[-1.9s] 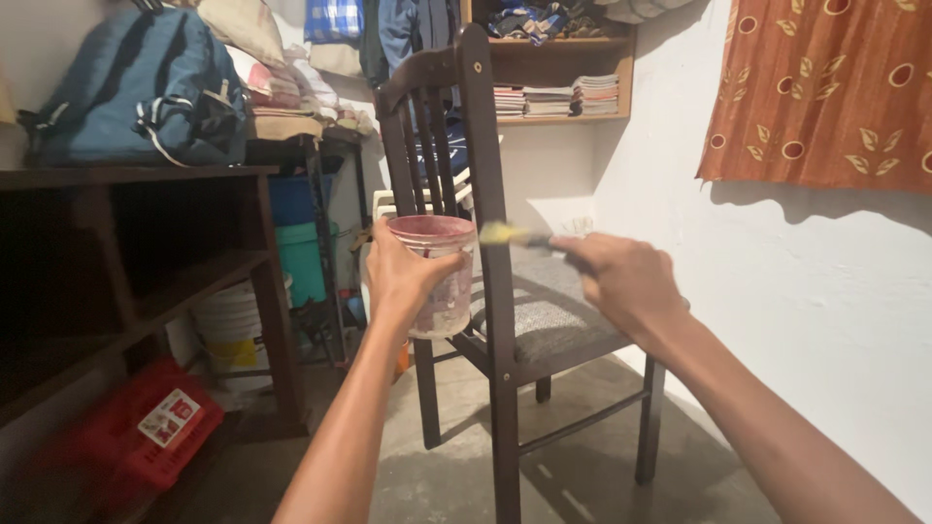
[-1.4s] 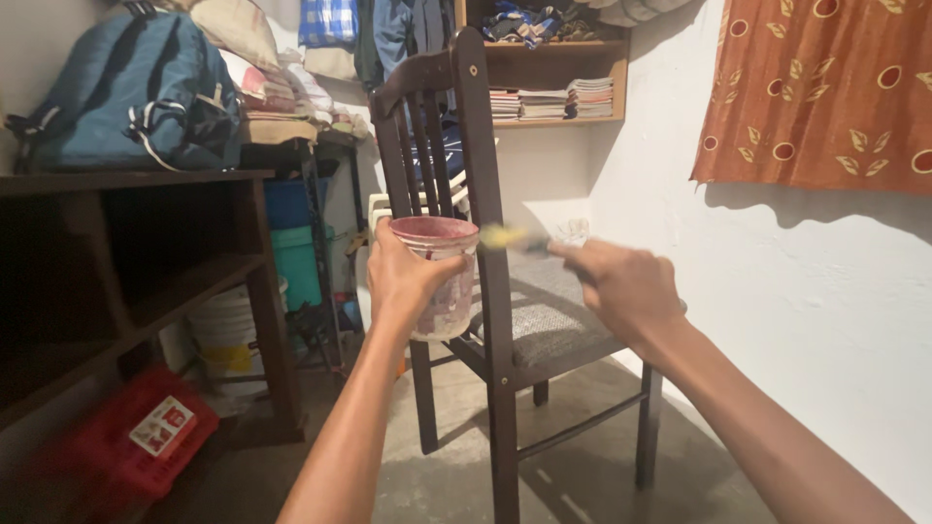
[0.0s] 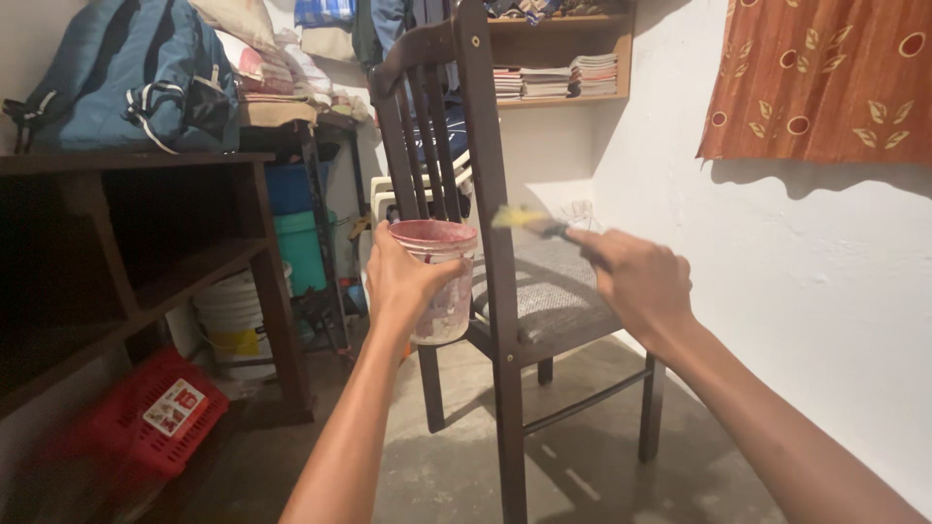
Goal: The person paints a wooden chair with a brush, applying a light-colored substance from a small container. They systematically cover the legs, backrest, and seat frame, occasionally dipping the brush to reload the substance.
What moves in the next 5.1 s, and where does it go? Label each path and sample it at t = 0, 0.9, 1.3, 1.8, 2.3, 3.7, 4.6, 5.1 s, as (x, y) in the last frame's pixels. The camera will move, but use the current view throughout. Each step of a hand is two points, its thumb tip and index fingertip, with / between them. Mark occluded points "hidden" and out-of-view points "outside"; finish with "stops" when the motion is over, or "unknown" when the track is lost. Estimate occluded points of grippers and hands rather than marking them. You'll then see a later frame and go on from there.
pink-stained plastic container: (435, 279) (434, 280) (437, 276) (434, 281) (436, 283) (431, 316) (437, 325) (441, 341)
paintbrush with yellow bristles: (550, 227) (535, 223) (544, 222) (530, 244) (537, 275) (527, 243) (524, 261) (524, 331)
left hand: (463, 267)/(386, 220) (462, 267)/(385, 222) (465, 265)/(389, 217) (461, 270)/(392, 226) (466, 273)/(387, 220) (460, 309)/(381, 263) (468, 317)/(395, 268) (473, 338)/(394, 283)
right hand: (590, 260)/(570, 236) (584, 242)/(549, 225) (581, 234)/(546, 220) (570, 285)/(539, 248) (575, 279)/(544, 270) (575, 295)/(543, 255) (574, 285)/(538, 254) (569, 376)/(542, 335)

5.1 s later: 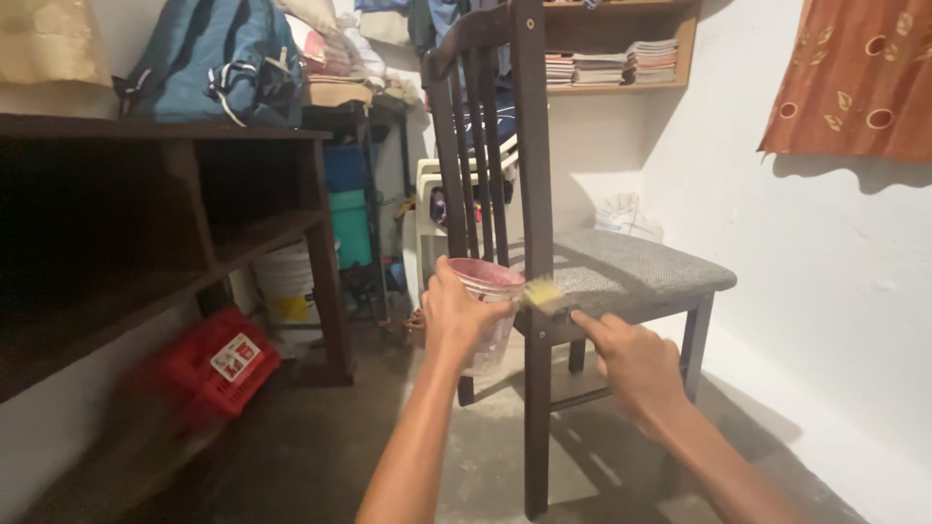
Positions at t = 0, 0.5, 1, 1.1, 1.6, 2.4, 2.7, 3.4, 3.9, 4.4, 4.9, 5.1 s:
pink-stained plastic container: (482, 313) (490, 332) (496, 333) (493, 337) (497, 354) (495, 381) (496, 379) (487, 385) (485, 397) (491, 405) (486, 419) (465, 408)
paintbrush with yellow bristles: (562, 309) (571, 323) (569, 320) (571, 331) (567, 349) (565, 371) (571, 370) (565, 394) (567, 377) (576, 415) (566, 421) (520, 419)
left hand: (512, 311)/(440, 257) (521, 330)/(440, 278) (526, 333)/(455, 284) (523, 338)/(454, 288) (523, 359)/(467, 315) (521, 379)/(467, 338) (522, 381)/(465, 338) (513, 393)/(453, 345) (510, 402)/(460, 358) (516, 413)/(463, 369) (508, 429)/(459, 383) (490, 419)/(441, 378)
right hand: (604, 354)/(579, 313) (611, 361)/(583, 326) (607, 365)/(579, 330) (610, 375)/(583, 337) (600, 400)/(577, 360) (601, 414)/(578, 376) (604, 416)/(583, 376) (603, 437)/(581, 396) (600, 435)/(584, 395) (601, 438)/(602, 422) (582, 435)/(583, 424) (539, 425)/(539, 413)

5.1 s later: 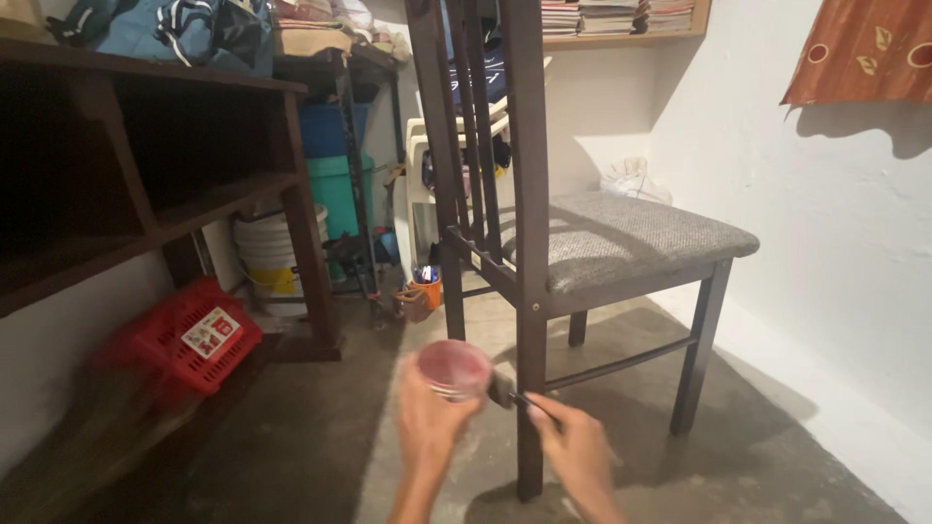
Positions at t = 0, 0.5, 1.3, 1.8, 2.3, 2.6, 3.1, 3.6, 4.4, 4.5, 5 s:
pink-stained plastic container: (453, 387) (453, 386) (472, 385) (463, 392) (469, 376) (441, 374) (427, 396) (461, 414) (471, 428) (479, 430) (504, 445)
paintbrush with yellow bristles: (515, 397) (567, 366) (581, 368) (563, 370) (549, 370) (517, 370) (507, 370) (544, 355) (550, 384) (543, 389) (543, 438)
left hand: (481, 398)/(427, 353) (479, 397)/(416, 349) (495, 395)/(438, 344) (491, 401)/(428, 349) (495, 387)/(436, 335) (471, 379)/(399, 331) (457, 409)/(374, 352) (489, 439)/(415, 360) (499, 459)/(429, 378) (502, 465)/(439, 383) (523, 486)/(462, 403)
right hand: (536, 404)/(536, 391) (598, 394)/(603, 374) (599, 389)/(602, 373) (572, 386)/(575, 367) (554, 392)/(558, 374) (517, 387)/(521, 365) (522, 405)/(533, 386) (567, 383)/(570, 362) (577, 415)/(571, 399) (581, 435)/(564, 415) (575, 441)/(561, 422)

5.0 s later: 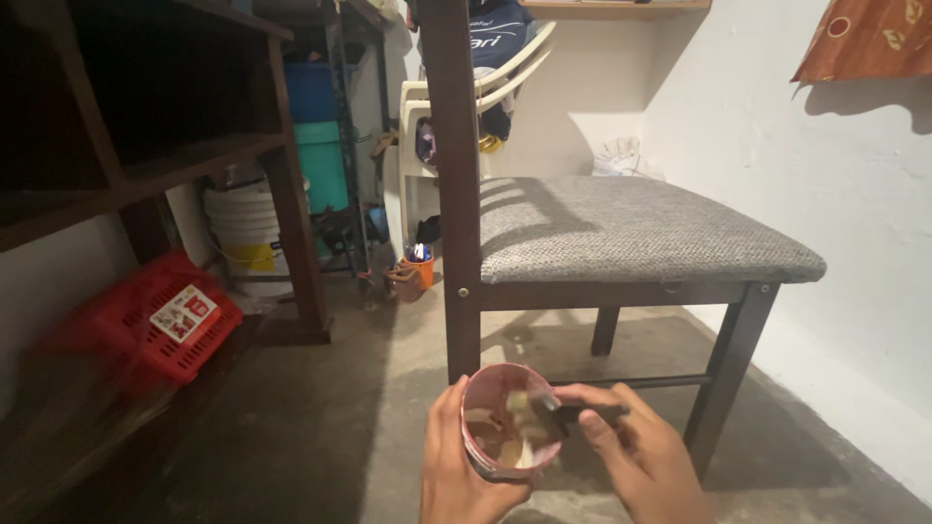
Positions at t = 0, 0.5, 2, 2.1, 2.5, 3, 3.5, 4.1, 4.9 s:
pink-stained plastic container: (510, 424) (509, 432) (458, 428) (453, 428) (455, 428) (461, 433) (473, 430) (479, 415) (454, 421)
paintbrush with yellow bristles: (553, 415) (513, 435) (531, 340) (492, 334) (602, 335) (499, 350) (674, 343) (613, 327) (480, 341)
left hand: (530, 468)/(463, 377) (532, 470)/(462, 390) (479, 468)/(405, 386) (482, 470)/(401, 386) (479, 473)/(404, 385) (482, 475)/(411, 386) (484, 438)/(420, 399) (471, 423)/(437, 389) (449, 421)/(423, 393)
right hand: (590, 417)/(571, 398) (535, 447)/(531, 422) (531, 370)/(535, 348) (494, 369)/(497, 348) (622, 357)/(628, 341) (512, 372)/(517, 352) (685, 367)/(693, 353) (631, 360)/(639, 345) (502, 385)/(501, 365)

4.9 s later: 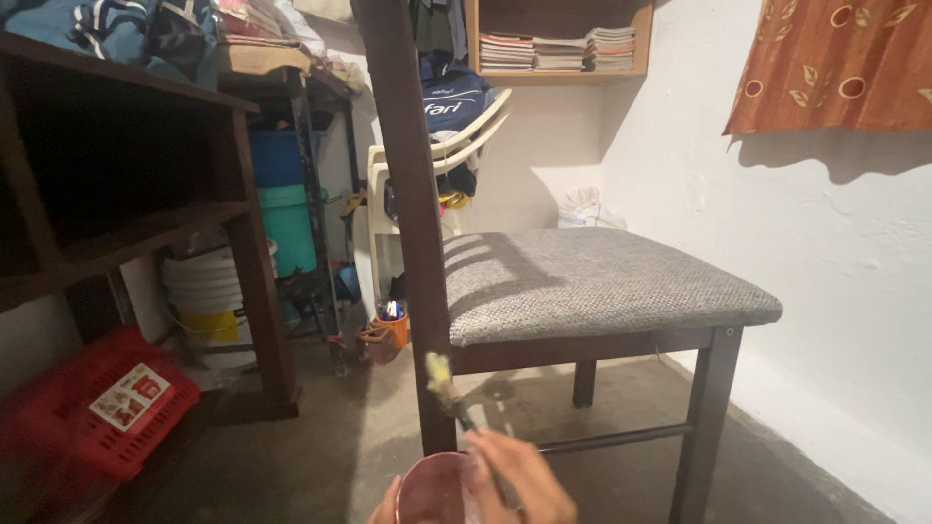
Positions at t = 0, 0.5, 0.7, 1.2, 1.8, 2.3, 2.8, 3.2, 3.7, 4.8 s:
pink-stained plastic container: (437, 492) (455, 494) (439, 491) (443, 494) (422, 502) (455, 505) (474, 501) (482, 495) (496, 487) outside
paintbrush with yellow bristles: (457, 409) (663, 383) (535, 390) (599, 389) (458, 411) (549, 391) (676, 387) (604, 401) (773, 387) (812, 386)
left hand: (432, 493)/(404, 462) (447, 499)/(440, 469) (449, 507)/(393, 470) (451, 509)/(388, 470) (420, 523)/(378, 481) (464, 516)/(399, 476) (474, 511)/(429, 461) (492, 497)/(460, 450) (491, 471)/(468, 437) (601, 493)/(540, 429)
right hand: (482, 455)/(481, 434) (674, 412)/(679, 396) (535, 427)/(533, 406) (622, 416)/(628, 399) (462, 445)/(464, 422) (565, 417)/(568, 401) (681, 414)/(688, 395) (627, 429)/(627, 409) (799, 412)/(802, 399) (831, 406)/(833, 390)

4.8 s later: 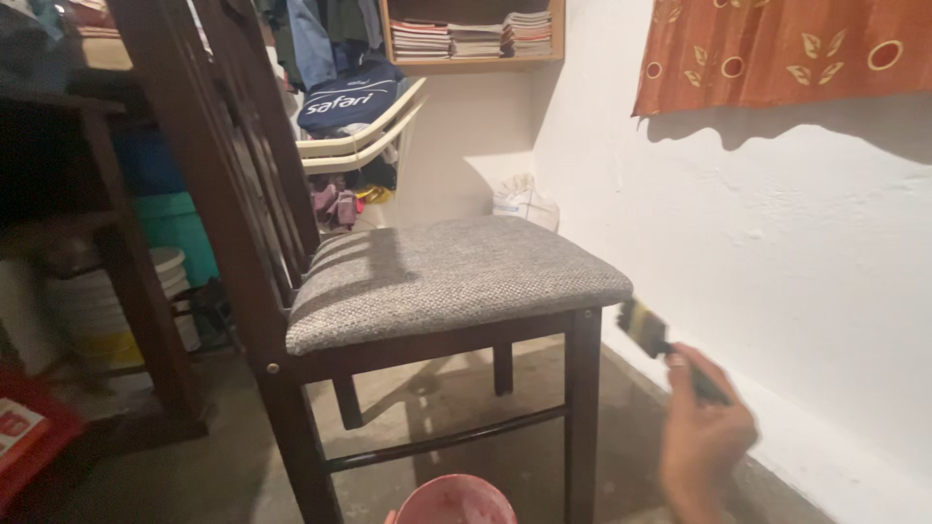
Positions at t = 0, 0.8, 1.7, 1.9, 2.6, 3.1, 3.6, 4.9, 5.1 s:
pink-stained plastic container: (454, 504) (368, 489) (264, 483) (224, 484) (112, 442) (99, 410) (90, 389) (70, 373) (56, 356)
paintbrush with yellow bristles: (663, 346) (502, 363) (355, 391) (286, 381) (176, 259) (140, 284) (111, 205) (132, 193) (125, 195)
left hand: (468, 467)/(414, 408) outside/(315, 439) (307, 519)/(194, 446) (272, 523)/(149, 455) (157, 480)/(11, 406) (145, 439)/(7, 351) (138, 420)/outside (125, 411)/outside (118, 392)/outside
right hand: (676, 365)/(682, 348) (515, 389)/(516, 368) (376, 438)/(365, 414) (316, 457)/(274, 421) (221, 354)/(160, 307) (192, 329)/(129, 300) (169, 282)/(95, 240) (162, 298)/(116, 240) (187, 281)/(112, 230)

